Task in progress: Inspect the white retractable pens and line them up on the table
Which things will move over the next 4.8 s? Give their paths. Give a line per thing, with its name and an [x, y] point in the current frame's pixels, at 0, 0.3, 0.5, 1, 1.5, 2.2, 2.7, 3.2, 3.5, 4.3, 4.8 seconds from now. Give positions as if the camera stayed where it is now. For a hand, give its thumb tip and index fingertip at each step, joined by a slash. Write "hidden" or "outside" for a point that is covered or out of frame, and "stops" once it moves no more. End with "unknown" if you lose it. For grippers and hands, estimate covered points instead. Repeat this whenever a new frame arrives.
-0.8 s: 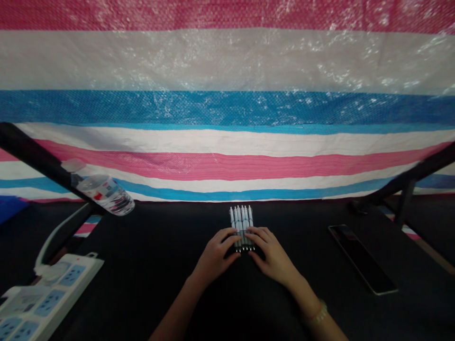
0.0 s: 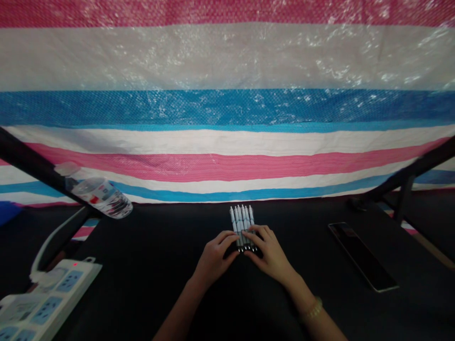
white retractable pen with gray grip: [235, 228] [235, 229] [234, 228] [234, 229] [234, 229] [232, 232] [230, 241] [230, 240] [231, 240] [230, 243] [229, 245]
left hand: [236, 251]/[242, 240] [236, 252]/[243, 240] [240, 256]/[247, 235] [242, 252]/[249, 238] [229, 243]/[243, 231] [237, 250]/[246, 250] [228, 231]/[231, 228] [230, 231]/[232, 230] [230, 232]/[232, 230] [228, 230]/[230, 225] [228, 230]/[229, 225]
right hand: [248, 251]/[242, 233] [248, 252]/[243, 237] [252, 254]/[246, 233] [255, 248]/[247, 236] [261, 238]/[254, 231] [243, 249]/[236, 261] [239, 260]/[238, 273] [238, 257]/[237, 274] [238, 255]/[235, 275] [236, 258]/[231, 270] [235, 262]/[230, 273]

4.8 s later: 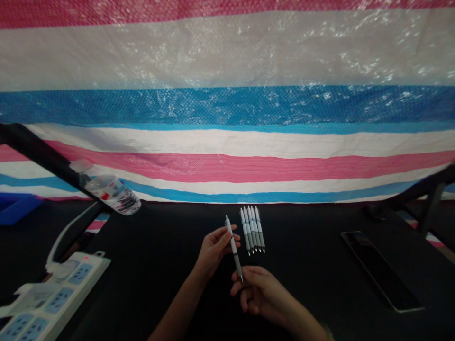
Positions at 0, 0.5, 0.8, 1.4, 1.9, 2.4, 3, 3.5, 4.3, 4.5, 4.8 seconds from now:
white retractable pen with gray grip: [234, 248] [234, 247] [233, 247] [221, 238] [229, 246] [235, 249] stops
left hand: [233, 233]/[235, 228] [234, 235]/[235, 231] [233, 235]/[233, 231] [216, 224]/[216, 219] [227, 232]/[227, 229] [235, 239]/[236, 238] [230, 236]/[231, 233] stops
right hand: [240, 267]/[234, 277] [237, 278]/[242, 282] [242, 268]/[236, 278] [236, 294]/[241, 290] [237, 290]/[244, 287] [241, 276]/[246, 282] [242, 268]/[239, 275] [243, 265]/[240, 283] [245, 262]/[242, 288] [246, 260]/[239, 283] [243, 267]/[246, 289]

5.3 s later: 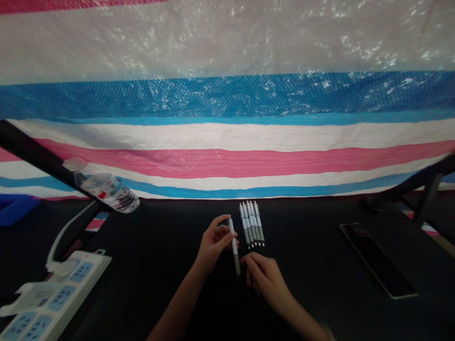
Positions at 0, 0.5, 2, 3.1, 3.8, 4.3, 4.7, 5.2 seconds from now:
white retractable pen with gray grip: [235, 246] [232, 244] [235, 229] stops
white retractable pen with gray grip: [245, 226] [245, 226] [246, 231] [234, 244] [234, 247] [232, 248] stops
left hand: [235, 234]/[230, 217] [231, 231]/[224, 215] [236, 234]/[235, 225] [228, 230]/[229, 225] stops
right hand: [245, 256]/[240, 269] [247, 253]/[242, 265] [247, 257]/[244, 260] [244, 262]/[232, 261] [242, 262]/[237, 274] [241, 265]/[237, 276] [241, 269]/[237, 275] [239, 282]/[239, 285]

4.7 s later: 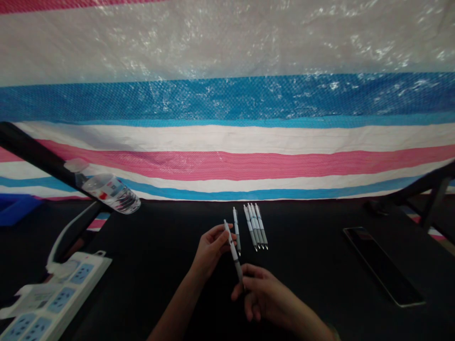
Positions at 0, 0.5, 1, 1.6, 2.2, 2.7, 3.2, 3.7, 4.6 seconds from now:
white retractable pen with gray grip: [234, 253] [233, 253] [221, 244] [236, 254] stops
left hand: [230, 232]/[231, 227] [228, 231]/[229, 226] [211, 221]/[211, 217] [235, 240]/[233, 237] [231, 235]/[229, 231] [231, 235]/[229, 231] [231, 234]/[229, 230] [230, 237]/[229, 233] [235, 237]/[228, 222]
right hand: [242, 273]/[238, 279] [240, 287]/[240, 290] [238, 305]/[241, 293] [240, 280]/[243, 286] [243, 268]/[238, 281] [240, 276]/[241, 281] [244, 265]/[242, 284] [245, 267]/[247, 286] [246, 261]/[242, 272]

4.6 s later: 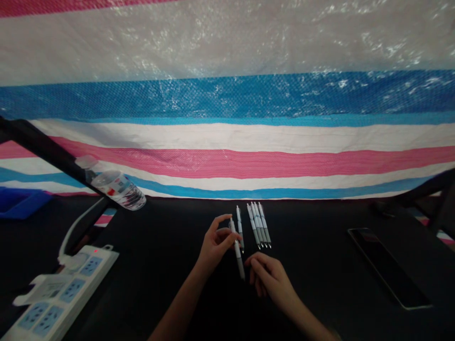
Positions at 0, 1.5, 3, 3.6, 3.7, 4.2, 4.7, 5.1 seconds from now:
white retractable pen with gray grip: [237, 249] [236, 229] stops
white retractable pen with gray grip: [254, 226] [253, 224] [237, 251] [240, 256] [240, 256] [236, 258] stops
left hand: [239, 234]/[232, 220] [231, 230]/[231, 220] [231, 235]/[233, 232] [235, 242]/[237, 240] [235, 241]/[236, 240] [231, 236]/[233, 233] stops
right hand: [249, 258]/[245, 269] [256, 255]/[247, 245] [248, 270]/[236, 272] [242, 273]/[245, 292] [241, 274]/[243, 290] [244, 272]/[240, 285] [246, 271]/[242, 281] [245, 269]/[240, 280]

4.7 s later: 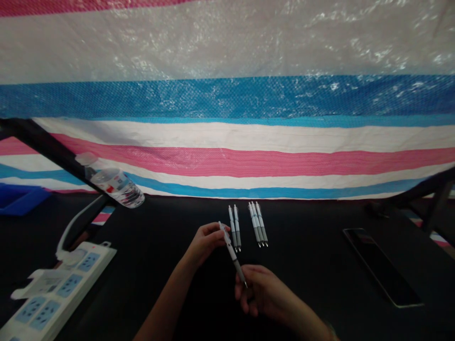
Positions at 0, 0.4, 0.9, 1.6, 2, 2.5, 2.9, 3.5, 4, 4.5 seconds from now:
white retractable pen with gray grip: [232, 254] [232, 252] [232, 251] [221, 239] [230, 247] [231, 254] [232, 250] stops
left hand: [226, 232]/[229, 230] [227, 231]/[229, 228] [227, 229]/[228, 227] [206, 216]/[209, 213] [221, 226]/[223, 223] [229, 237]/[230, 234] [225, 231]/[226, 228] stops
right hand: [241, 268]/[237, 278] [241, 266]/[235, 277] [240, 270]/[240, 277] [237, 287]/[243, 282] [238, 281]/[245, 277] [238, 277]/[238, 285] [244, 263]/[237, 273] [244, 258]/[239, 272] [241, 264]/[242, 275] [245, 261]/[242, 284]

